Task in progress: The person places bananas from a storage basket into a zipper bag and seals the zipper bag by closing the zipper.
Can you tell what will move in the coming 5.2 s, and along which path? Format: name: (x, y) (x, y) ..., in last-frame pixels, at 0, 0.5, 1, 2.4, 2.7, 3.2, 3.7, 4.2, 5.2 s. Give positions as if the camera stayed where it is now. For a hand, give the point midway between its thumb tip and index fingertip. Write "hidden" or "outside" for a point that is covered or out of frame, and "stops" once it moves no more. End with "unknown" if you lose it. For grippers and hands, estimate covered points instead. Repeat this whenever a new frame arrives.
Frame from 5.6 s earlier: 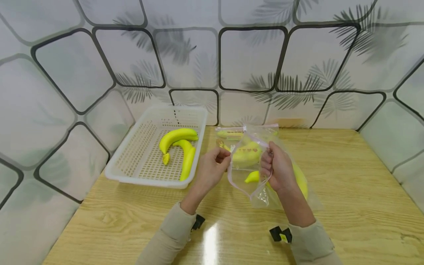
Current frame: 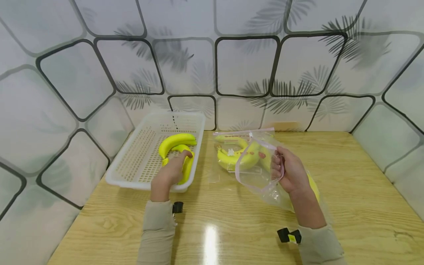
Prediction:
single yellow banana: (188, 160) (185, 158) (181, 158) (187, 145) (196, 148) (209, 151) (219, 153) (228, 159) (236, 170)
left hand: (185, 162) (183, 170) (179, 164) (191, 149) (203, 151) (213, 148) (222, 144) (228, 151) (231, 156)

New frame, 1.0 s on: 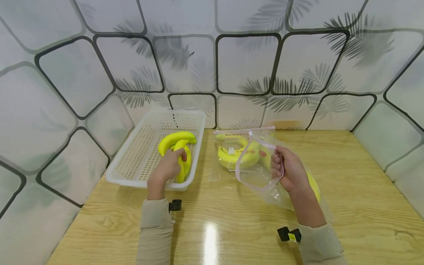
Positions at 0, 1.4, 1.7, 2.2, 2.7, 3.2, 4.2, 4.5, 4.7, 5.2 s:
single yellow banana: (182, 157) (187, 143) (196, 147) (209, 150) (220, 152) (229, 158) (237, 169) (239, 172) (241, 173) (243, 176)
left hand: (180, 163) (192, 148) (204, 149) (213, 146) (222, 143) (229, 149) (231, 154) (233, 158) (235, 160) (240, 160)

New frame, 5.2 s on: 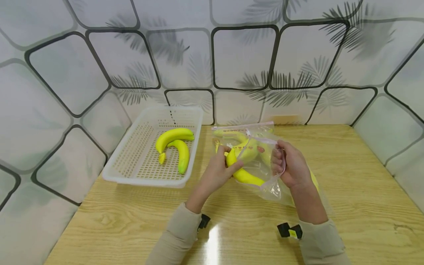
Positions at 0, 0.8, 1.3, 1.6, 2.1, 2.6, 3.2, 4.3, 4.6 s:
clear zipper bag with pink rim: (269, 173) (270, 173) (270, 173) (269, 173) (280, 163) (315, 150) (312, 153) (300, 156) (290, 161)
single yellow banana: (240, 173) (244, 172) (254, 174) (259, 177) (271, 168) (299, 158) (306, 174) (309, 182) (306, 184)
left hand: (237, 156) (244, 158) (245, 157) (243, 155) (254, 142) (286, 121) (284, 125) (269, 131) (239, 125)
right hand: (278, 144) (278, 144) (278, 144) (277, 144) (294, 135) (342, 114) (329, 118) (315, 121) (301, 125)

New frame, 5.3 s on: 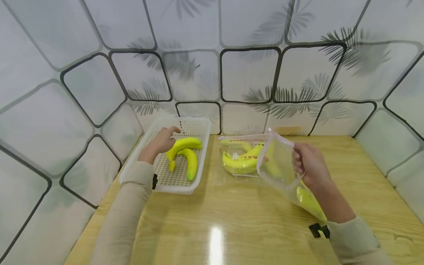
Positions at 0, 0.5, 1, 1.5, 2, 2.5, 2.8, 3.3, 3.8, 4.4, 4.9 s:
bunch of yellow bananas: (181, 144) (181, 144) (183, 143) (182, 141) (182, 139) (179, 134) (177, 129) (179, 121) (186, 123) (196, 134) (221, 145)
left hand: (178, 134) (174, 143) (178, 149) (177, 151) (181, 149) (180, 141) (177, 137) (178, 132) (185, 137) (197, 153) (218, 165)

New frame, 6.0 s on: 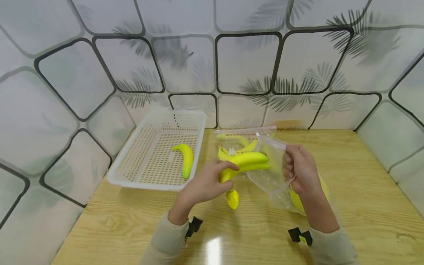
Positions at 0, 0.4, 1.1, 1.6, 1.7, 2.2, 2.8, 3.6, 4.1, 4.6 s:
bunch of yellow bananas: (239, 163) (242, 164) (250, 166) (253, 168) (254, 175) (255, 178) (258, 175) (262, 169) (263, 173) (264, 174)
left hand: (235, 177) (239, 179) (246, 180) (250, 178) (249, 177) (246, 176) (244, 174) (246, 169) (246, 174) (247, 174)

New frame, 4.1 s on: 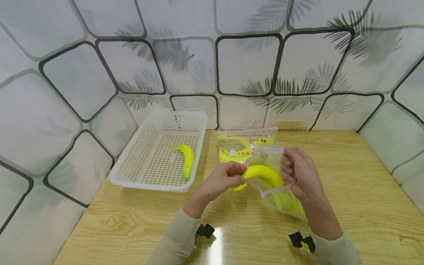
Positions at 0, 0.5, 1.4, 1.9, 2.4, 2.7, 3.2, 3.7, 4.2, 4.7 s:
clear zipper bag with pink rim: (277, 182) (276, 182) (274, 184) (279, 183) (280, 184) (280, 185) (282, 184) (288, 185) (316, 168) (338, 160)
bunch of yellow bananas: (263, 174) (264, 175) (266, 170) (272, 171) (272, 175) (272, 175) (277, 181) (281, 185) (308, 175) (330, 167)
left hand: (246, 175) (248, 174) (249, 166) (254, 167) (252, 167) (253, 166) (254, 166) (259, 164) (292, 142) (300, 133)
right hand: (286, 150) (285, 150) (281, 152) (288, 149) (289, 150) (291, 150) (293, 149) (298, 146) (346, 129) (379, 109)

